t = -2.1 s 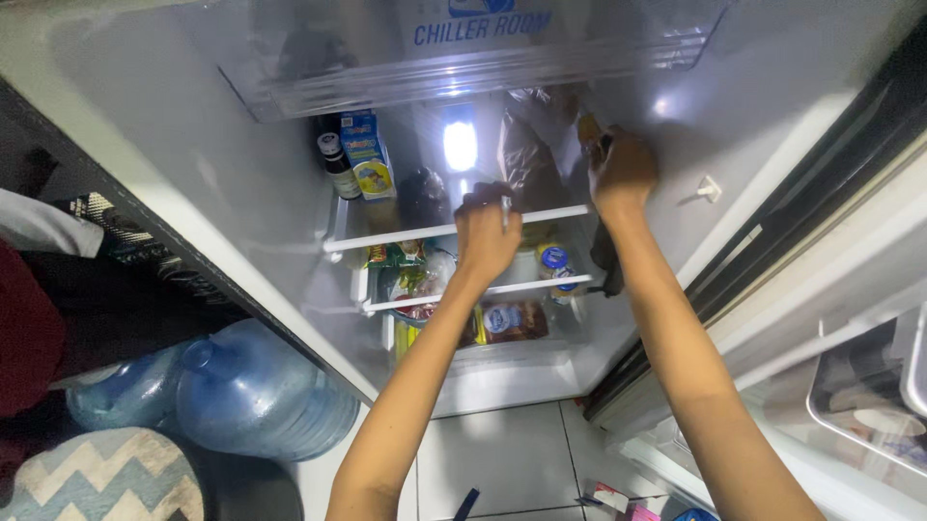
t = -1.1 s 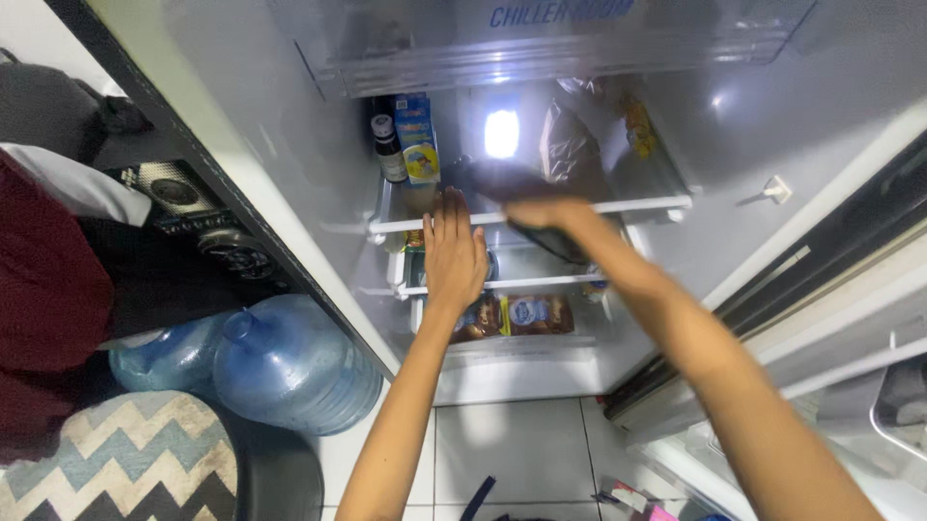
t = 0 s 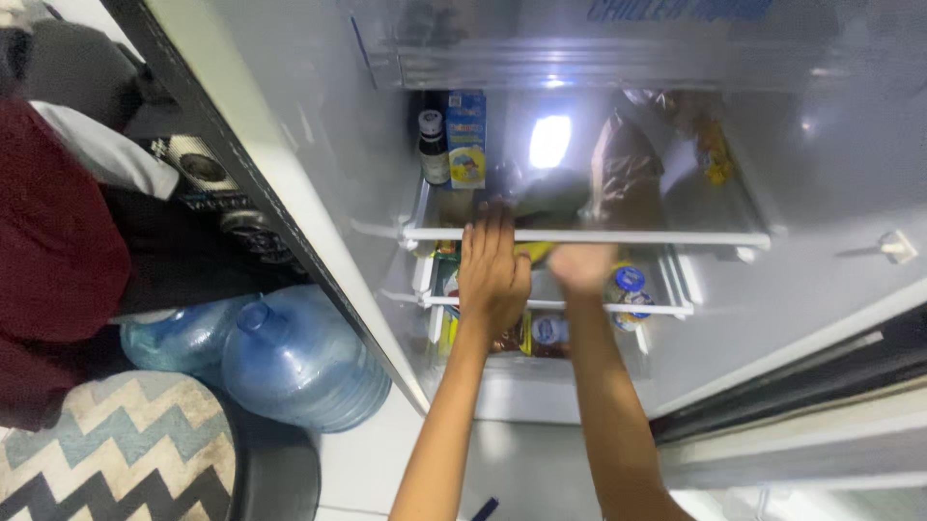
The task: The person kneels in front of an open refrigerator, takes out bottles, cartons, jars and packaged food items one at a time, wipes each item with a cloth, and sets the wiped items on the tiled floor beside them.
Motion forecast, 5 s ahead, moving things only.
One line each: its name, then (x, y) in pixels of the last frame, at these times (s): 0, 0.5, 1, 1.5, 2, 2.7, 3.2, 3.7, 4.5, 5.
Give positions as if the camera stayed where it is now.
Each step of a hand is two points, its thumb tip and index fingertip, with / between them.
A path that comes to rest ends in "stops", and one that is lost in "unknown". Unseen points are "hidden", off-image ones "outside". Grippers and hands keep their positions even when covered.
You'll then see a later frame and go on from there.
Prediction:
yellow and grey cloth: (550, 214) (558, 336) (488, 339) (608, 427) outside outside outside outside outside (665, 497)
left hand: (520, 254)/(504, 206) (489, 310)/(492, 258) (505, 384)/(469, 338) (597, 444)/(610, 417) outside (742, 485)/(724, 433) (714, 476)/(695, 427) (721, 479)/(693, 434) (690, 485)/(685, 457) (659, 470)/(667, 448)
right hand: (599, 201)/(578, 181) (567, 271)/(584, 244) (510, 316)/(498, 307) (590, 463)/(606, 431) outside outside outside outside outside (674, 497)/(690, 487)

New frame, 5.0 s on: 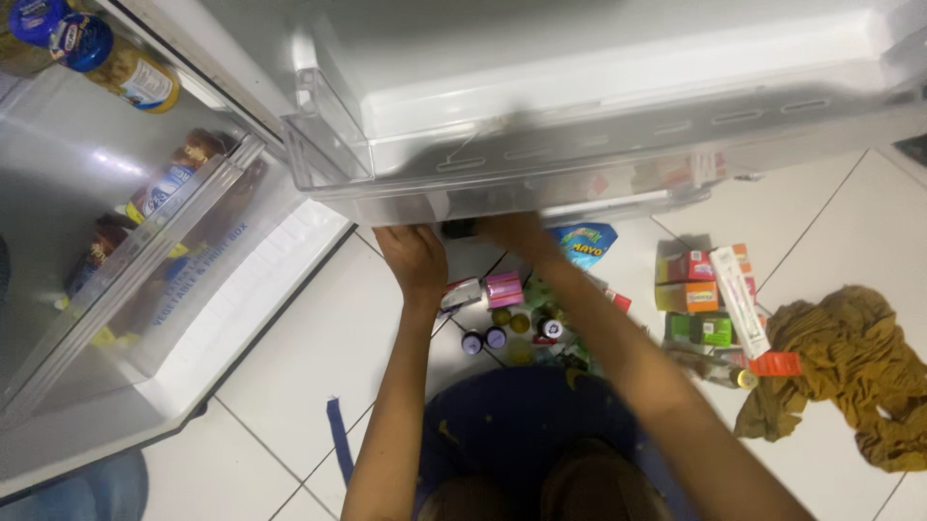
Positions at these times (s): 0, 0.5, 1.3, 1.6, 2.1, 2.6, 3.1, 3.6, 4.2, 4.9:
yellow and grey cloth: (461, 227) (526, 204) (469, 214) (476, 213) (462, 212) (472, 212) (456, 218) (552, 201) (677, 219) (686, 402)
glass oil bottle with gold cap: (707, 366) (707, 366) (707, 366) (707, 366) (707, 366) (707, 366) (707, 366) (707, 366) (707, 366) (684, 366)
left hand: (413, 216)/(393, 188) (409, 215)/(388, 183) (410, 217)/(391, 185) (411, 216)/(392, 182) (412, 219)/(392, 186) (432, 316)/(403, 295) (489, 284)/(466, 235) (490, 290)/(469, 236) (497, 288)/(464, 234) (637, 409)/(639, 344)
right hand: (466, 219)/(473, 194) (526, 193)/(530, 168) (464, 199)/(471, 162) (501, 213)/(512, 201) (482, 214)/(498, 204) (516, 303)/(510, 275) (472, 216)/(474, 207) (549, 179)/(553, 165) (711, 219)/(711, 200) (693, 381)/(716, 378)

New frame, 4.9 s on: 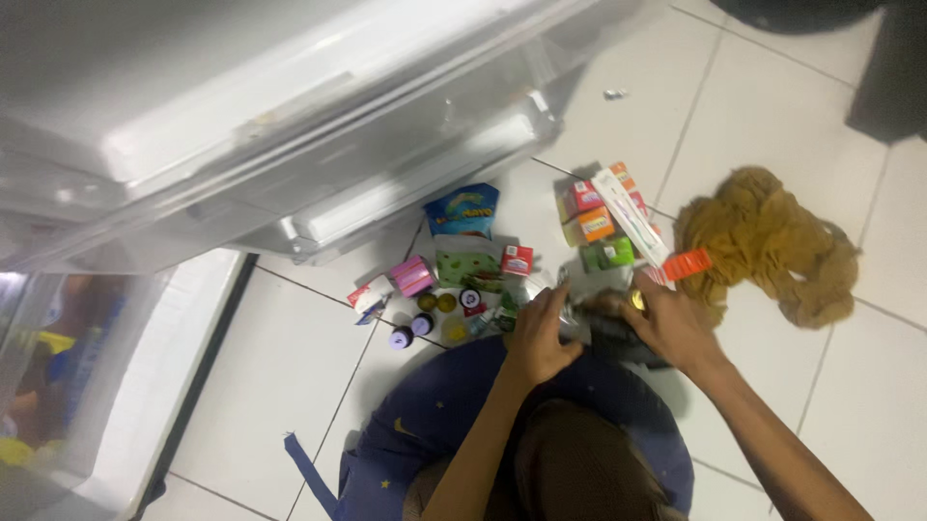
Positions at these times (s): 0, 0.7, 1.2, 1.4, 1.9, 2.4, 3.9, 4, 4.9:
yellow and grey cloth: (616, 326) (621, 258) (474, 265) (466, 292) (540, 350) outside outside outside outside
glass oil bottle with gold cap: (597, 294) (460, 281) (456, 310) (432, 293) (458, 493) hidden hidden hidden hidden
left hand: (577, 346)/(562, 285) (494, 279)/(475, 268) (453, 294)/(457, 262) (417, 275)/(455, 256) (416, 233)/(447, 175) unknown
right hand: (617, 304)/(638, 294) (663, 242)/(674, 183) (476, 324)/(447, 273) (469, 352)/(447, 290) (569, 276)/(560, 57) unknown

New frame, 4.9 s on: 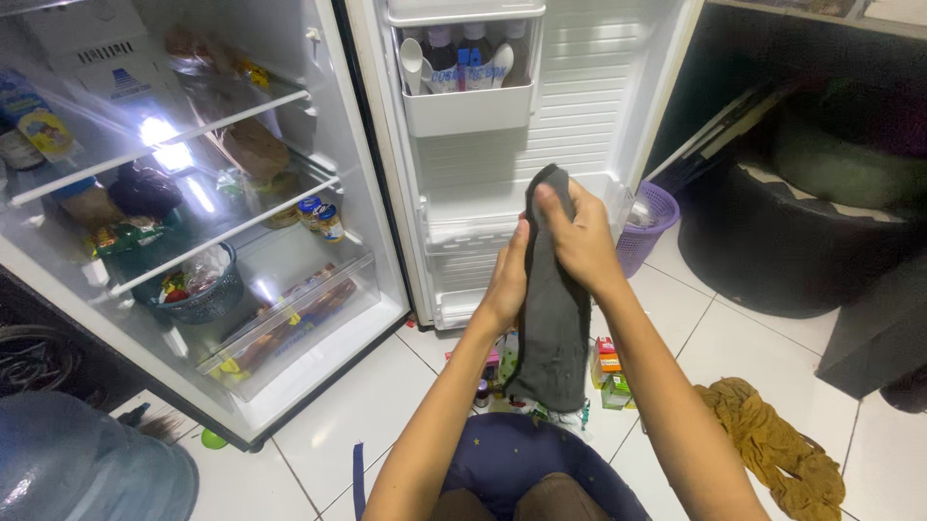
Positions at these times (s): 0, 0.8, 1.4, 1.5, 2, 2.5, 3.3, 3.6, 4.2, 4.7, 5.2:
yellow and grey cloth: (553, 289) (545, 232) (543, 180) (554, 145) (587, 248) (628, 214) (617, 246) (642, 241) (613, 262) (567, 196) (836, 203)
glass oil bottle with gold cap: hidden (527, 183) (537, 205) (546, 175) (583, 205) (593, 191) (592, 213) (586, 210) (580, 200) (556, 216) (800, 205)
left hand: (520, 228)/(552, 224) (534, 178)/(551, 186) (522, 168)/(541, 173) (526, 162)/(560, 170) (564, 172)/(609, 186) (605, 180)/(587, 187) (576, 186)/(598, 196) (549, 174)/(590, 186) (555, 168)/(597, 184) (558, 189)/(571, 205) (781, 171)/(806, 169)
right hand: (541, 184)/(533, 188) (548, 138)/(559, 151) (562, 139)/(577, 130) (552, 170)/(564, 136) (617, 189)/(616, 183) (627, 213)/(613, 223) (632, 203)/(624, 211) (653, 216)/(668, 213) (651, 235)/(637, 240) (600, 155)/(592, 152) (881, 103)/(841, 130)

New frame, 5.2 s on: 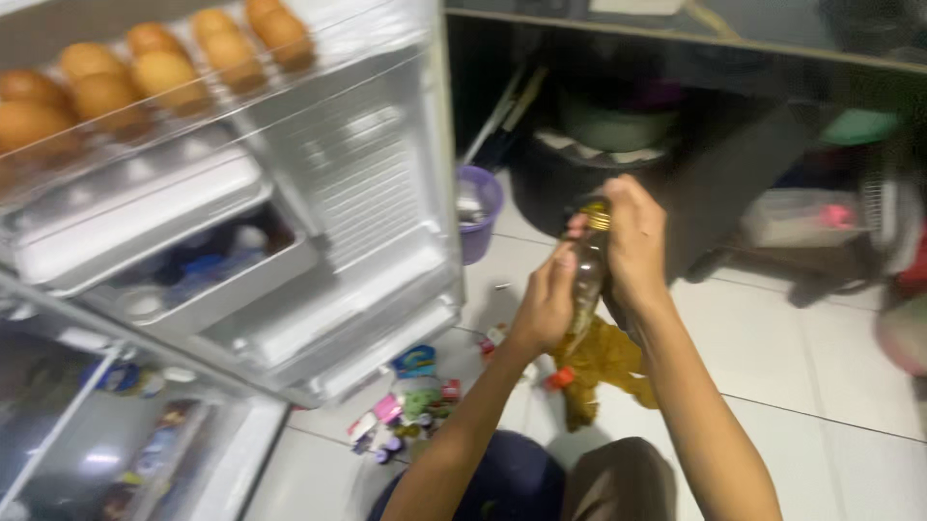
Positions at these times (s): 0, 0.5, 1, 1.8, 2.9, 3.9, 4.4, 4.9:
yellow and grey cloth: (608, 275) (697, 196) (683, 103) outside (696, 323) (640, 373) (558, 302) (570, 325)
glass oil bottle with gold cap: (585, 275) (677, 209) (586, 199) outside (460, 350) (484, 393) (653, 447) (476, 429)
left hand: (562, 254)/(580, 230) (691, 202)/(673, 195) (617, 164)/(569, 131) outside/(129, 497) (205, 513)/(352, 237) (389, 473)/(375, 349) (542, 395)/(502, 331) (405, 447)/(423, 343)
right hand: (615, 181)/(595, 200) (697, 112)/(653, 133) (707, 64)/(612, 25) outside (687, 318)/(562, 209) (745, 473)/(616, 439) (460, 220)/(492, 294) (625, 438)/(509, 323)

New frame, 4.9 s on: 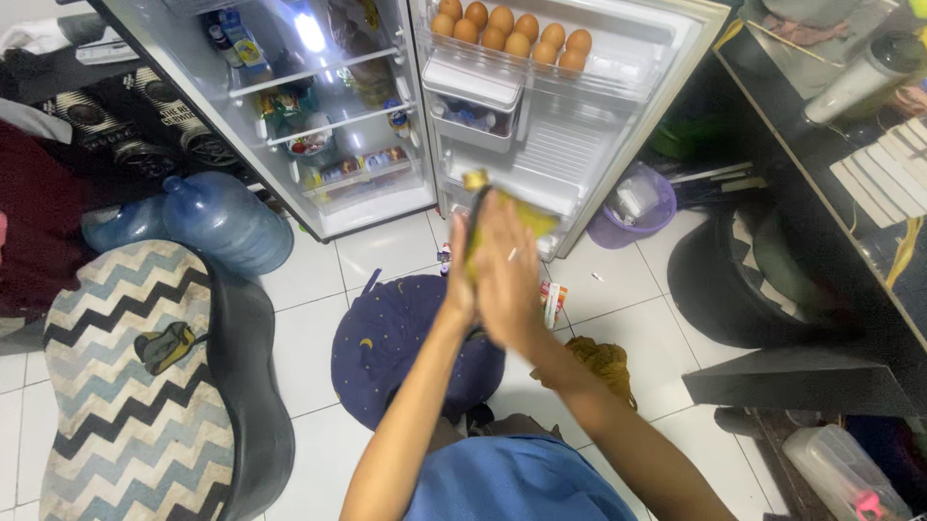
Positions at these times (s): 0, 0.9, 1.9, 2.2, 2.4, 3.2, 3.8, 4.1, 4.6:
yellow and grey cloth: (507, 224) (499, 270) (499, 281) (521, 235) (511, 264) (514, 226) (539, 275) (529, 256) (531, 246)
glass oil bottle with gold cap: (475, 246) (473, 246) (462, 242) (487, 255) (452, 223) (494, 276) (509, 304) (498, 289) (503, 278)
left hand: (455, 222)/(491, 211) (431, 218)/(477, 209) (477, 226)/(489, 233) (489, 236)/(504, 231) (434, 209)/(455, 196) (465, 232)/(513, 234) (483, 256)/(531, 283) (481, 251)/(520, 270) (487, 240)/(524, 254)
right hand: (490, 256)/(496, 208) (489, 277)/(483, 250) (489, 317)/(489, 277) (509, 233)/(494, 225) (517, 250)/(488, 242) (528, 205)/(497, 199) (520, 215)/(522, 241) (516, 183)/(510, 197) (508, 201)/(513, 205)

